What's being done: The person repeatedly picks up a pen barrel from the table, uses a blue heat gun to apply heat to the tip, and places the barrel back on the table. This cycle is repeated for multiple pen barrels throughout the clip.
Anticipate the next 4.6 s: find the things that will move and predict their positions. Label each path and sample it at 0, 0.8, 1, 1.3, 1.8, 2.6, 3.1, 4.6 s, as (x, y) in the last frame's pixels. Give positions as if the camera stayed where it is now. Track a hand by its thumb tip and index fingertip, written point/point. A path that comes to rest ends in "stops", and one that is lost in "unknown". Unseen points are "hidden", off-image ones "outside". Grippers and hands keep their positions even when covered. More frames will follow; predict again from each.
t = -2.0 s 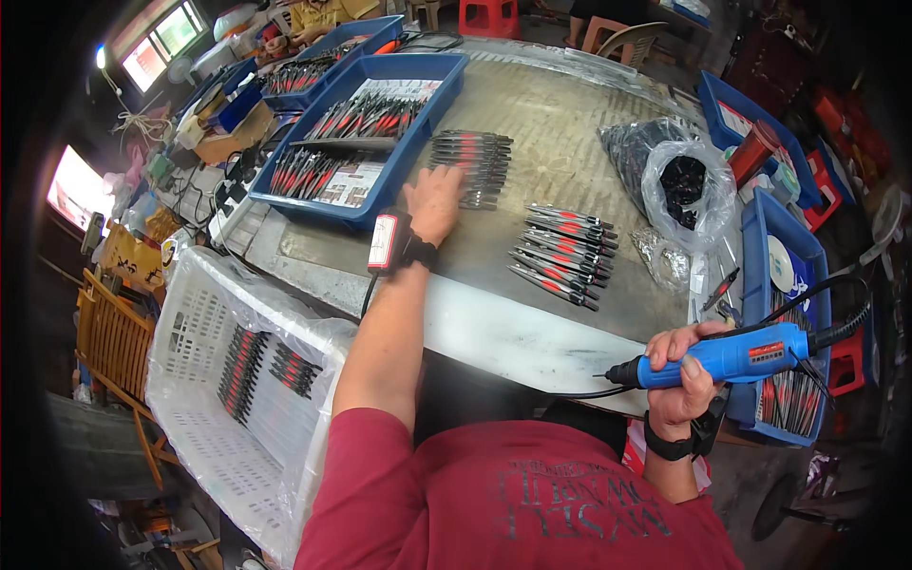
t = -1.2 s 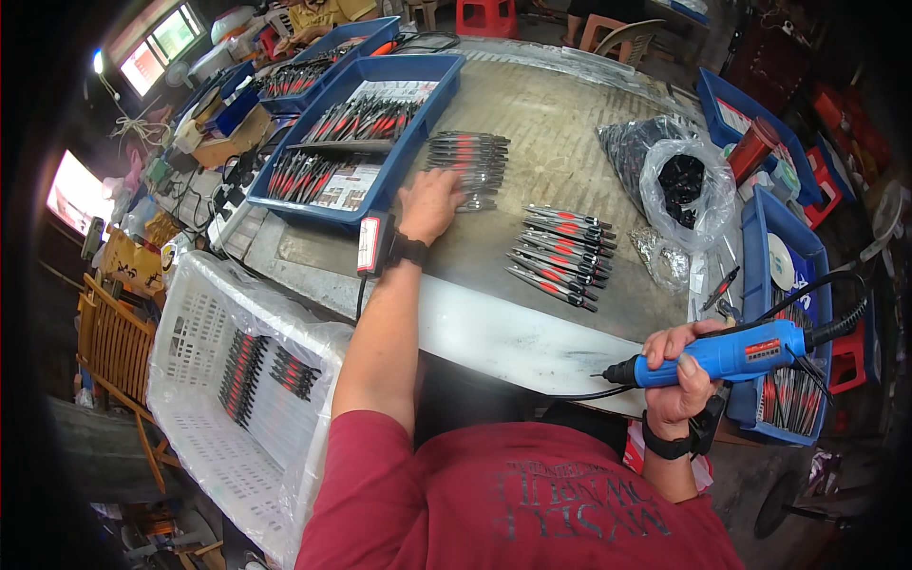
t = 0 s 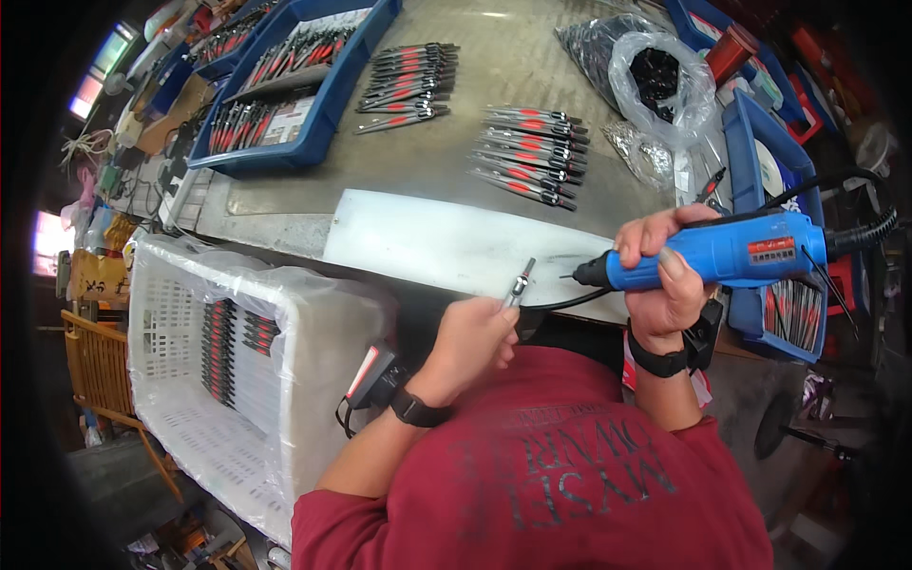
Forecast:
blue corded heat gun tool: (705, 254) (670, 247) (664, 245) (661, 241) (634, 217) (641, 217) (635, 214) (742, 266)
silver and red pen barrel: (513, 295) (519, 295) (520, 295) (522, 295) (527, 301) (526, 293) (526, 294) (521, 140)
right hand: (659, 259)/(691, 195) (601, 262)/(631, 186) (598, 260)/(628, 184) (593, 259)/(621, 182) (540, 244)/(568, 197) (543, 251)/(570, 167) (536, 249)/(563, 171) (684, 270)/(719, 209)

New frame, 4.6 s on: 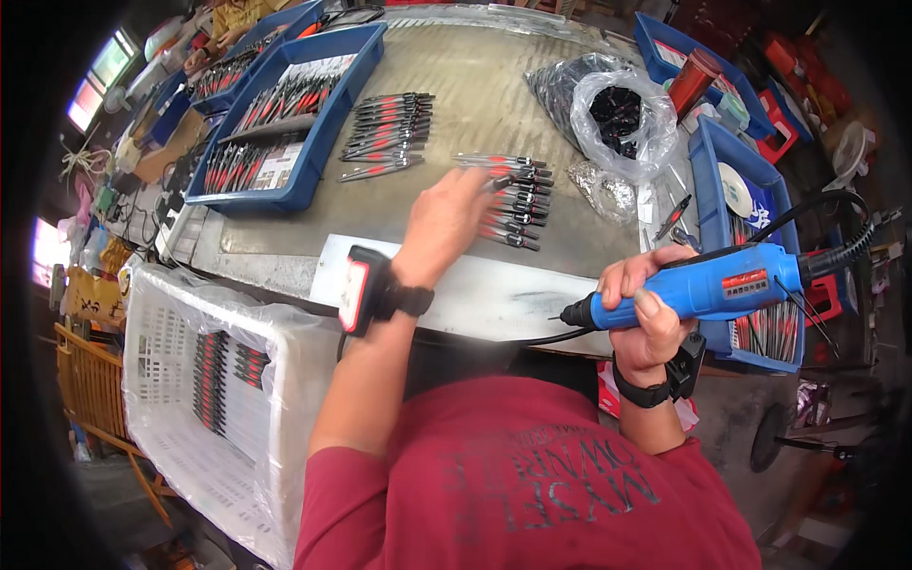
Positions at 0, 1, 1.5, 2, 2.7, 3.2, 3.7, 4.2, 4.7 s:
blue corded heat gun tool: (691, 289) (683, 281) (674, 273) (659, 274) (609, 279) (591, 279) (588, 274) (565, 246) (585, 267)
silver and red pen barrel: (379, 170) (380, 168) (422, 239) (478, 330) stops
left hand: (487, 195)/(481, 180) (402, 165)/(397, 158) (397, 181)/(389, 171) (480, 344)/(484, 350) (487, 338)/(493, 358) stops
right hand: (633, 299)/(667, 239) (642, 293)/(670, 235) (637, 289)/(660, 229) (616, 289)/(639, 224) (548, 301)/(573, 220) (533, 304)/(553, 226) (512, 301)/(534, 232) (475, 276)/(512, 231) (501, 289)/(525, 213)

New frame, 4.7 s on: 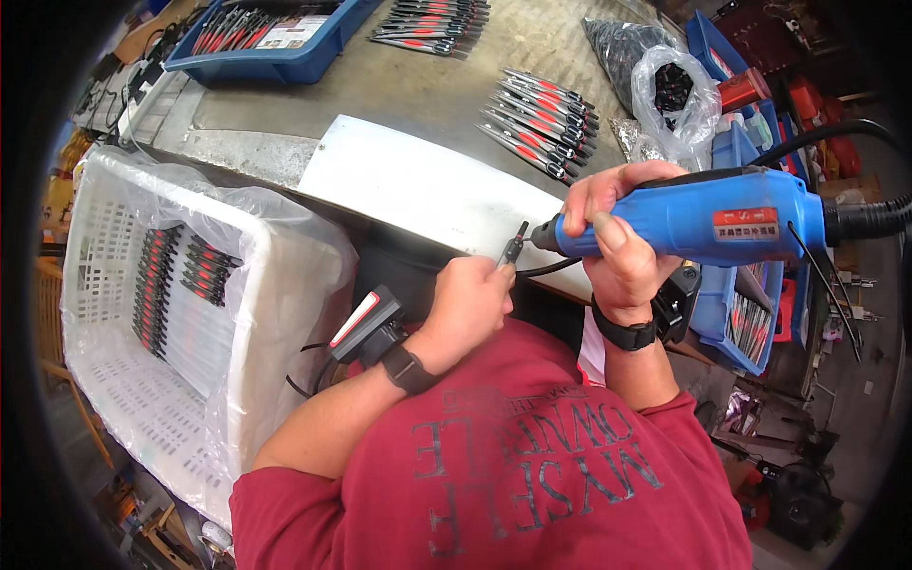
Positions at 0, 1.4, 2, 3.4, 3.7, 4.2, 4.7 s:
blue corded heat gun tool: (688, 219) (660, 168) (727, 262) (714, 249) stops
silver and red pen barrel: (506, 258) (507, 258) (526, 115) hidden hidden hidden hidden
left hand: (509, 267)/(506, 297) (509, 269)/(508, 292) (519, 127)/(509, 116) (414, 50)/(413, 35) (419, 43)/(419, 33) (421, 43)/(432, 36) (419, 39)/(431, 29)
right hand: (597, 216)/(627, 145) (551, 193)/(586, 127) (681, 251)/(707, 209) (686, 250)/(704, 207) (689, 251)/(703, 209) (688, 249)/(704, 206) (682, 249)/(704, 205)

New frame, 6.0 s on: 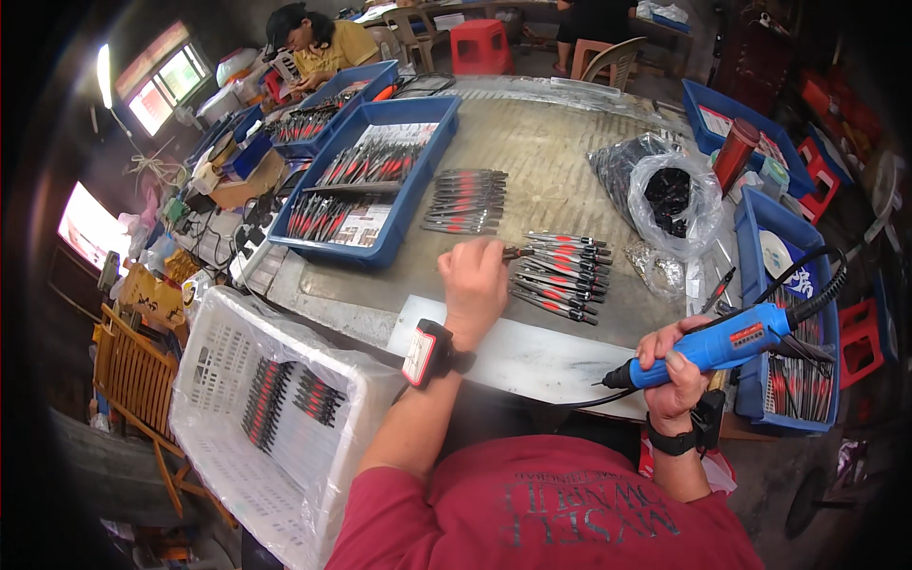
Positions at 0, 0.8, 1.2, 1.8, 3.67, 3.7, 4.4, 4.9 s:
blue corded heat gun tool: (705, 349) (700, 352) (700, 349) (712, 357) (671, 359) (670, 359) (659, 356) (656, 358)
silver and red pen barrel: (506, 255) (518, 277) (519, 303) (533, 359) (547, 394) stops
left hand: (499, 263)/(501, 244) (501, 287)/(509, 270) (520, 312)/(511, 305) (530, 374)/(528, 350) (553, 401)/(554, 418) stops
right hand: (667, 356)/(690, 311) (664, 360)/(680, 321) (666, 357)/(682, 319) (676, 361)/(696, 317) (623, 371)/(651, 313) (622, 371)/(650, 313) (608, 371)/(638, 309) (594, 374)/(616, 318)

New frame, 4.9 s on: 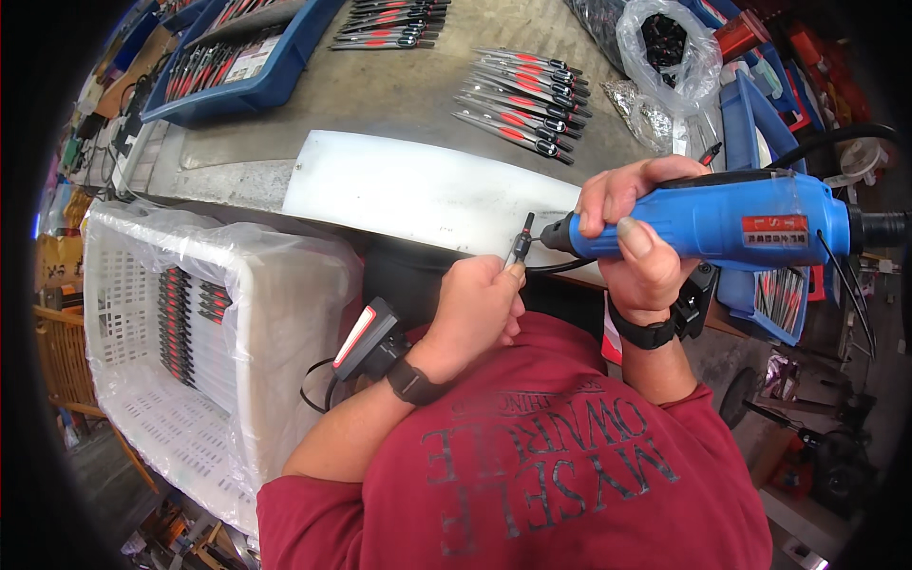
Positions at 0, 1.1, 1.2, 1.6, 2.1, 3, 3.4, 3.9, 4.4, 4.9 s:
blue corded heat gun tool: (704, 222) (695, 188) (694, 187) (687, 185) (663, 145) (746, 240) (752, 256) (744, 251) (739, 245) (735, 236)
silver and red pen barrel: (514, 256) (516, 252) (516, 252) (519, 251) (517, 254) (491, 142) (529, 63) hidden hidden hidden
left hand: (522, 266)/(521, 292) (521, 263)/(524, 286) (522, 264)/(525, 287) (520, 265)/(524, 292) (524, 266)/(524, 294) (489, 159)/(482, 177) (530, 72)/(517, 64) (532, 72)/(526, 68) (397, 43)/(396, 34) (389, 66)/(381, 54)
right hand: (610, 233)/(640, 153) (587, 201)/(612, 124) (585, 200)/(612, 121) (584, 201)/(615, 122) (533, 177)/(573, 103) (691, 228)/(728, 179) (705, 257)/(732, 201) (706, 256)/(724, 202) (704, 252)/(723, 197) (703, 246)/(719, 187)

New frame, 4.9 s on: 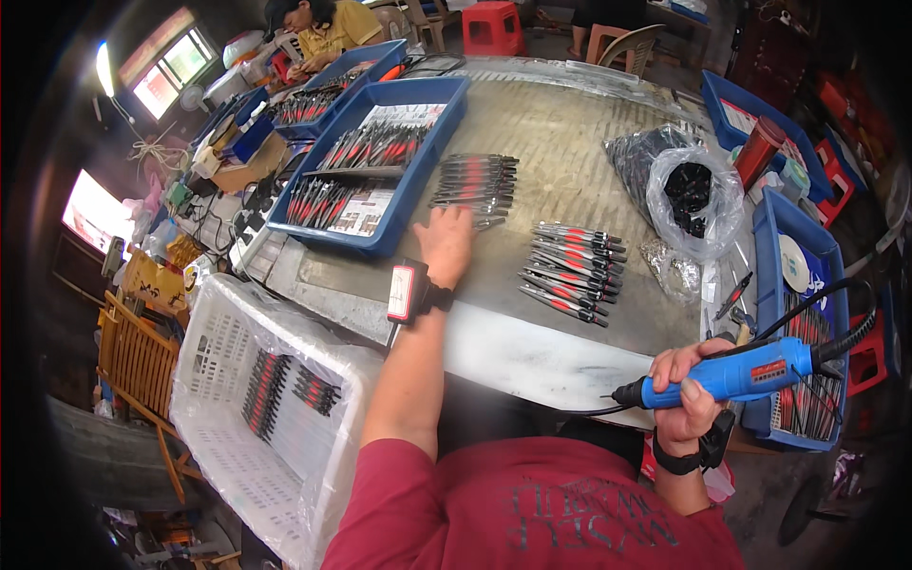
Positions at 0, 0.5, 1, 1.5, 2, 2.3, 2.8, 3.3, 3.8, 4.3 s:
blue corded heat gun tool: (721, 376) (719, 374) (706, 372) (680, 366) (665, 362) (662, 361) (661, 358) (642, 336) (650, 347) (646, 343)
silver and red pen barrel: (475, 224) (534, 345) (545, 396) stops
left hand: (472, 231)/(466, 220) (529, 356)/(527, 336) (546, 407)/(543, 419) (550, 402)/(552, 418) stops
right hand: (688, 391)/(711, 336) (682, 385)/(715, 324) (660, 376)/(693, 322) (625, 378)/(657, 316) (608, 376)/(638, 312) (606, 374)/(636, 311) (583, 376)/(614, 315) (559, 357)/(587, 314) (577, 366)/(598, 304) (577, 363)/(592, 304)

